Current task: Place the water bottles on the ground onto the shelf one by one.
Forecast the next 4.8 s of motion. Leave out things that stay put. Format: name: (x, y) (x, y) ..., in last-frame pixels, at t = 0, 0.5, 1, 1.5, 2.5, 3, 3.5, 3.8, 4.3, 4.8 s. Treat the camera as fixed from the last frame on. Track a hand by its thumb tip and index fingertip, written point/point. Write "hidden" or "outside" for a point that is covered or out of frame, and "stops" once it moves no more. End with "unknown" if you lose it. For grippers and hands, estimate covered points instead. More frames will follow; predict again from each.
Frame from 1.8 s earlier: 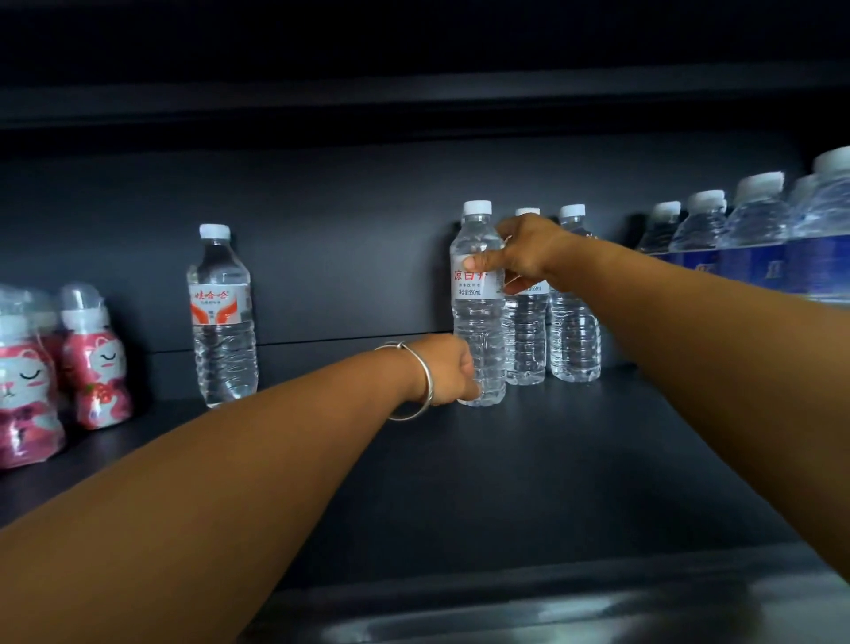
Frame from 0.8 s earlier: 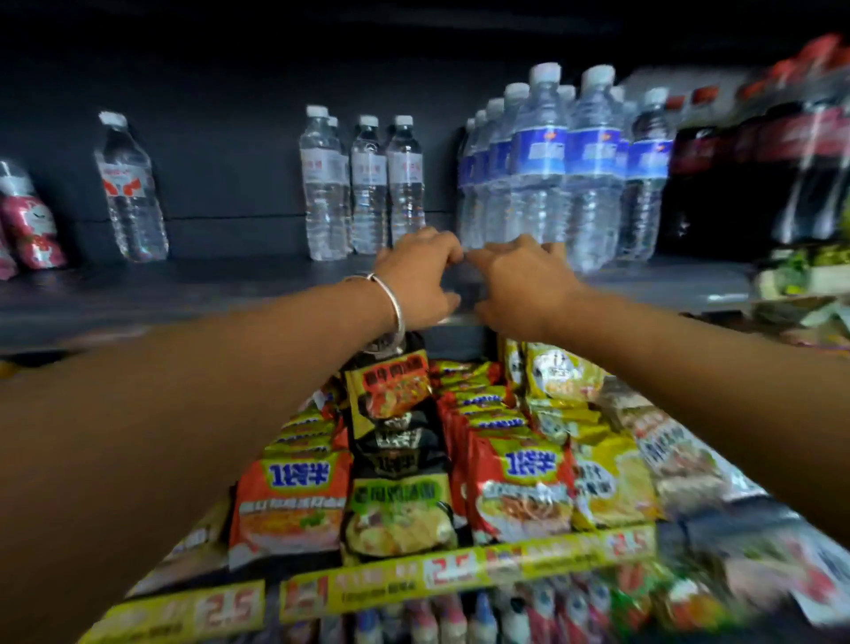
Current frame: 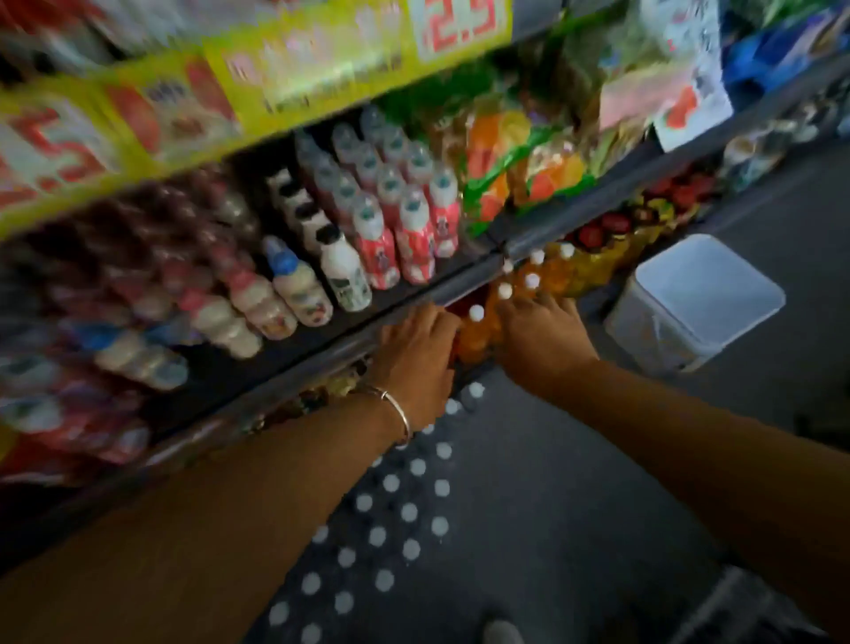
clear water bottle with white 凉白开 label: (441, 458) (441, 458) (436, 460) (453, 386) hidden hidden hidden hidden hidden hidden
left hand: (447, 362)/(459, 322) (430, 444)/(438, 420) (424, 453)/(434, 426) (430, 382)/(426, 346) unknown
right hand: (502, 335)/(501, 301) (448, 465)/(454, 431) (437, 467)/(445, 441) (436, 393)/(434, 364) unknown

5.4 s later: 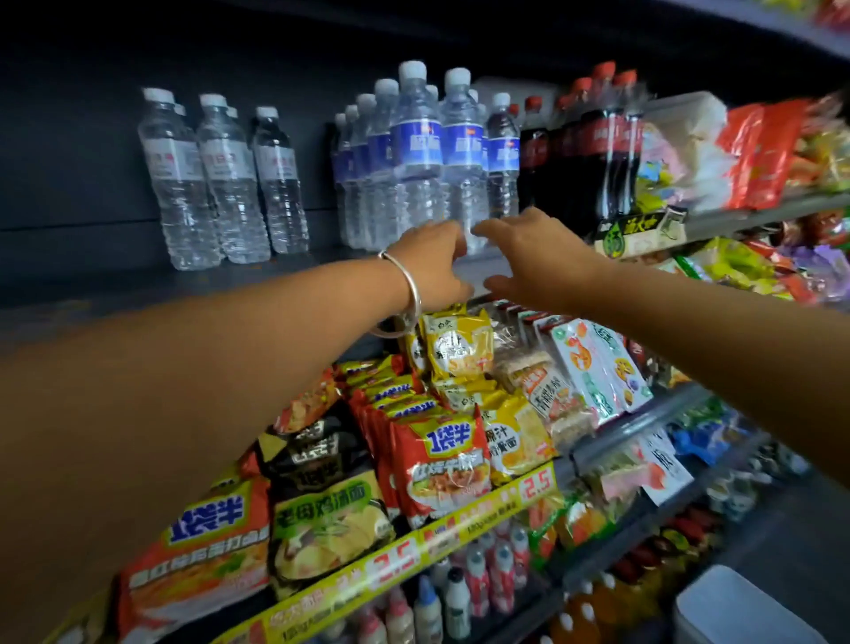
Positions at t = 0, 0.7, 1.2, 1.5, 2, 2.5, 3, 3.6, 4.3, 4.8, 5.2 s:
clear water bottle with white 凉白开 label: outside outside outside outside outside (558, 601) (504, 295) (302, 145) (282, 188) stops
left hand: (477, 282)/(462, 249) (593, 624)/(593, 595) outside outside outside (552, 591)/(539, 550) (443, 303)/(453, 275) (268, 204)/(274, 195) (270, 234)/(267, 234) (278, 235)/(274, 235) (280, 238)/(276, 236)
right hand: (486, 273)/(476, 223) (625, 613)/(624, 598) outside outside outside (557, 596)/(534, 552) (500, 225)/(483, 237) (252, 55)/(287, 89) (242, 130)/(275, 144) (246, 130)/(275, 147) (246, 134)/(283, 150)

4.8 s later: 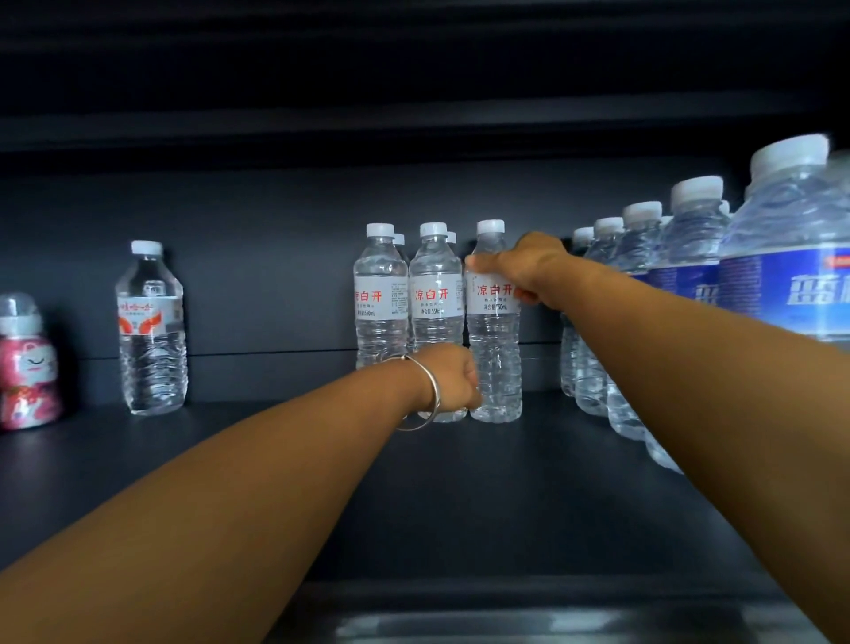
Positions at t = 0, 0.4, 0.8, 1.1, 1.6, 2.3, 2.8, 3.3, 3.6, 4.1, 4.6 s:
left hand: (482, 396)/(475, 391) (484, 400)/(478, 392) (496, 423)/(490, 410) (562, 471)/(547, 432) unknown
right hand: (462, 259)/(492, 275) (462, 264)/(502, 279) (503, 324)/(523, 321) (609, 437)/(595, 389) unknown

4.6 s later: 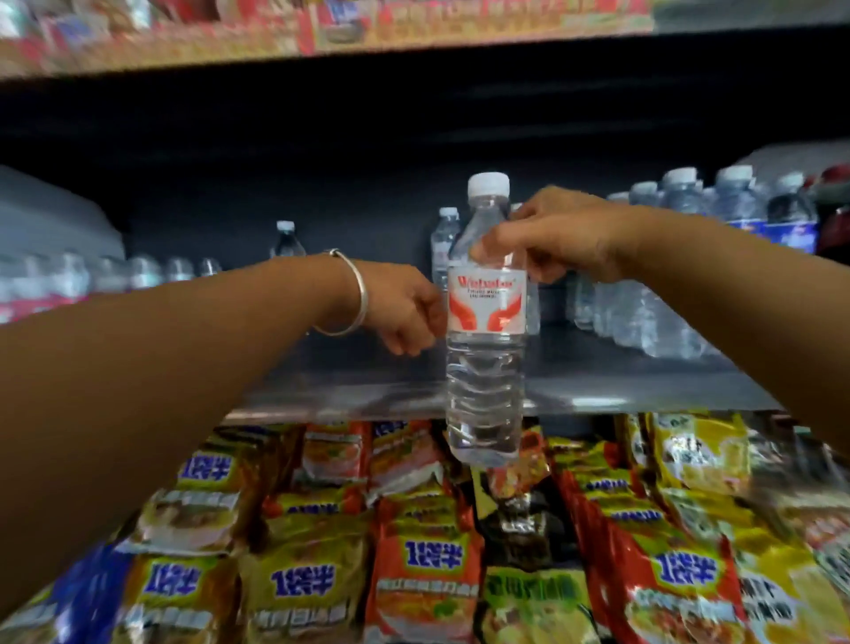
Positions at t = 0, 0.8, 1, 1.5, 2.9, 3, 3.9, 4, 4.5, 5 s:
Wahaha water bottle with red and white label: (486, 323) (341, 277) (329, 278) (321, 280) (312, 277) (311, 277) (310, 264) stops
left hand: (425, 345)/(438, 341) (324, 319)/(328, 315) (317, 320)/(318, 318) (310, 327)/(306, 328) (309, 331)/(314, 325) (310, 331)/(316, 324) (345, 328)/(350, 326) (375, 328)/(378, 324) (641, 643)/(622, 593) outside
right hand: (469, 255)/(504, 264) (329, 239)/(352, 243) (320, 245)/(337, 250) (317, 265)/(327, 269) (306, 277)/(317, 266) (304, 275)/(317, 264) (373, 317)/(372, 290) (400, 317)/(395, 290) (671, 613)/(649, 573) outside

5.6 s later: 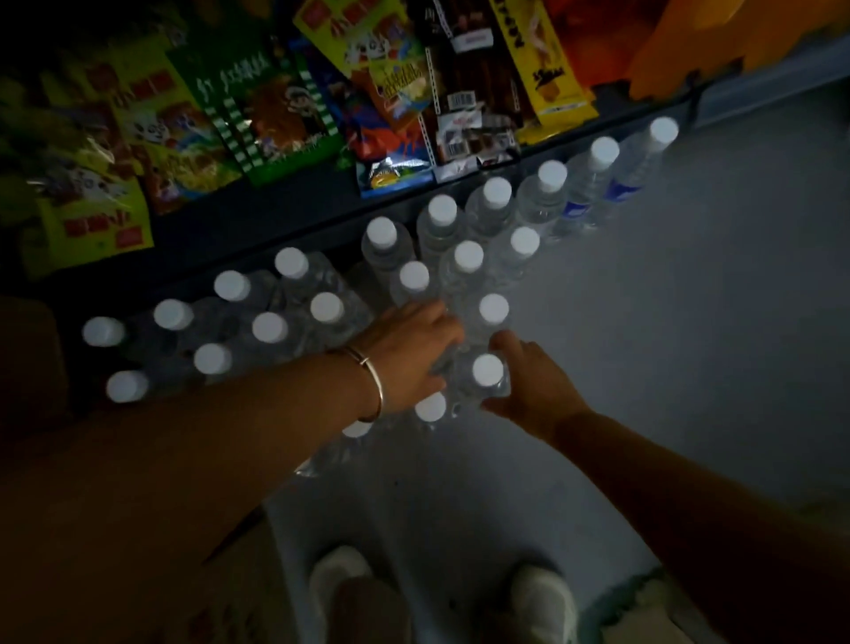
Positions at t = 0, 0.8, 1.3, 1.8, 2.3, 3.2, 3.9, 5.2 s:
Wahaha water bottle with red and white label: (481, 378) (556, 343) hidden hidden hidden hidden hidden hidden
left hand: (455, 375)/(464, 337) (472, 386)/(472, 325) unknown
right hand: (481, 406)/(491, 349) (528, 401)/(530, 295) unknown

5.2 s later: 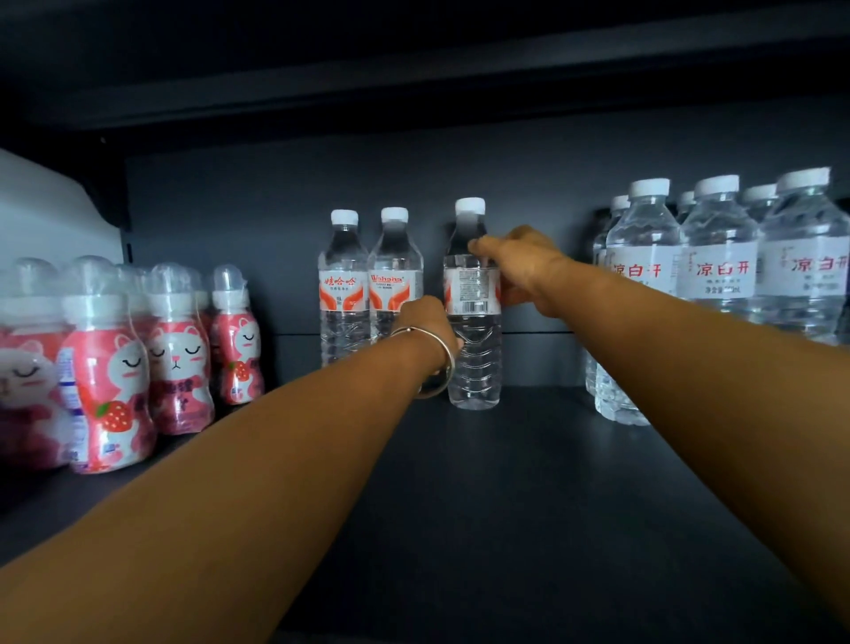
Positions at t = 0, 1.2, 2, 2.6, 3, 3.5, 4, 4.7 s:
Wahaha water bottle with red and white label: (396, 297) (396, 297) (396, 297) (367, 302) (369, 303) (366, 306) (356, 307) (369, 305)
Wahaha water bottle with red and white label: (473, 305) (463, 303) (455, 302) stops
left hand: (455, 340)/(442, 338) (447, 330)/(437, 324) (400, 329)/(413, 312) (392, 337)/(376, 303) (387, 326)/(387, 305) (362, 312)/(380, 293) (356, 307)/(357, 291) (391, 325)/(374, 315)
right hand: (465, 242)/(483, 250) (455, 287)/(471, 266) (444, 281)/(475, 266) (406, 268)/(394, 251) (403, 282)/(409, 248) (371, 265)/(401, 257) (383, 270)/(389, 241) (392, 270)/(401, 240)

